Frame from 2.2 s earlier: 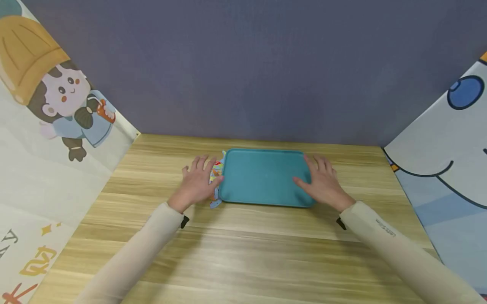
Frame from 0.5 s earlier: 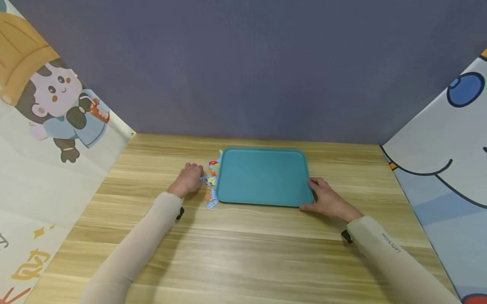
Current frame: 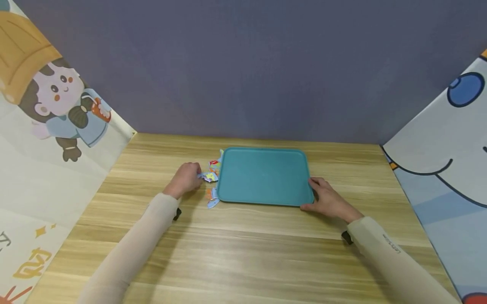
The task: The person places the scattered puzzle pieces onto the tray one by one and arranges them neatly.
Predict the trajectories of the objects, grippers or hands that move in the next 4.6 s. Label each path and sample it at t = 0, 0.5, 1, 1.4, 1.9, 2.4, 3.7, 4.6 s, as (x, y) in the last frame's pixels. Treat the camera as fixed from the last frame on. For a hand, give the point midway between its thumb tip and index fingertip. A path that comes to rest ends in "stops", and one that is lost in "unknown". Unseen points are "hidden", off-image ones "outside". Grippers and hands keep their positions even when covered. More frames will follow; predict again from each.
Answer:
blue and yellow puzzle piece: (209, 177) (208, 171) (217, 162) (226, 161) (232, 164) (237, 164) stops
left hand: (201, 180) (199, 173) (209, 167) (218, 166) (226, 167) (231, 166) (233, 162) (223, 162)

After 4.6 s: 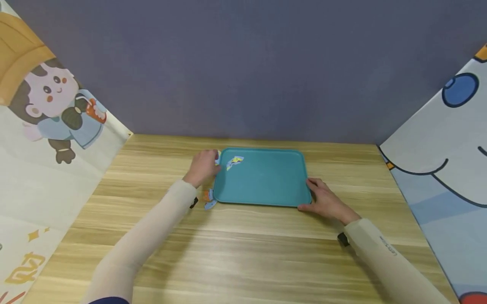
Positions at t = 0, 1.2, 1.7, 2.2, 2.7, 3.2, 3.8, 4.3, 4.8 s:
small orange puzzle piece: (206, 196) (206, 196) (206, 196) (206, 195) (206, 194) (206, 194) (205, 193) (206, 185) (216, 177)
left hand: (220, 163) (207, 182) (209, 194) (211, 199) (213, 198) (209, 196) (206, 196) (210, 188) (220, 178)

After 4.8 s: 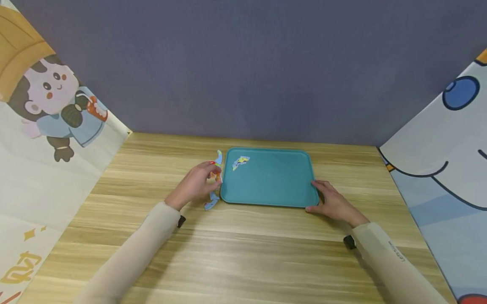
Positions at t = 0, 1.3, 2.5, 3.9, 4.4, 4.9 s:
small orange puzzle piece: (217, 177) (251, 160) (255, 160) stops
left hand: (221, 178) (255, 164) (259, 161) (222, 165) (215, 181) (220, 183)

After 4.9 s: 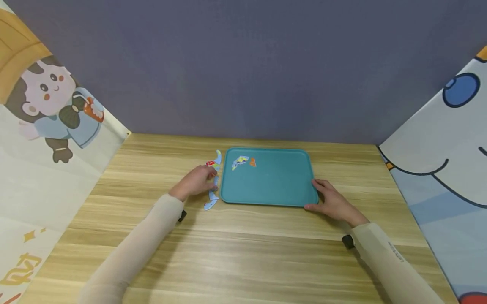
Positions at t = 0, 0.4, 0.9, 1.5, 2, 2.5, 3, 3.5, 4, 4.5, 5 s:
light blue strip puzzle piece: (215, 182) (213, 180) (215, 177) (214, 168) (222, 164) (230, 171) (236, 176) (235, 178) (236, 178) (234, 182) (234, 182)
left hand: (218, 182) (218, 182) (213, 182) (211, 176) (221, 170) (229, 176) (233, 183) (236, 184) (235, 183) (220, 181) (213, 189)

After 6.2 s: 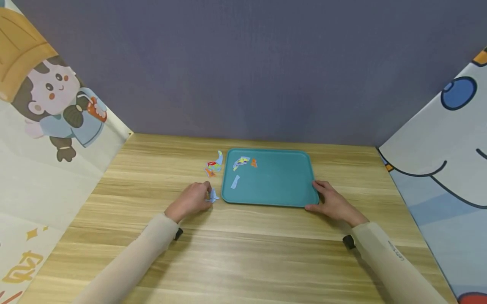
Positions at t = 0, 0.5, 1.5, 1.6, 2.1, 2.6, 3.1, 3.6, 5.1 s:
curved light blue puzzle piece: (214, 196) (212, 191) (239, 175) (243, 175) (256, 179) (258, 180) (256, 181) (252, 180) (252, 180)
left hand: (211, 200) (208, 191) (238, 179) (241, 179) (255, 182) (256, 183) (254, 181) (238, 170) (213, 164)

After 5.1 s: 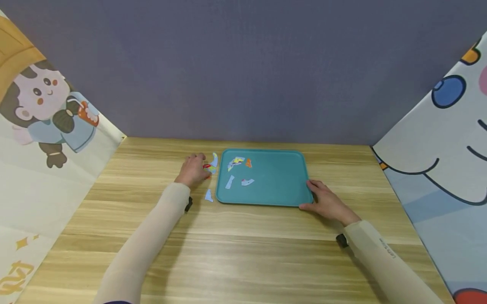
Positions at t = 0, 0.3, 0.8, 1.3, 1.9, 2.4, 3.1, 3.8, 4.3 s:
red, green and blue puzzle piece: (209, 167) (209, 167) (211, 167) (211, 166) (211, 166) (208, 166) (207, 159) (219, 152) (234, 150)
left hand: (208, 167) (210, 165) (214, 164) (212, 166) (209, 171) (206, 173) (207, 163) (219, 157) (233, 155)

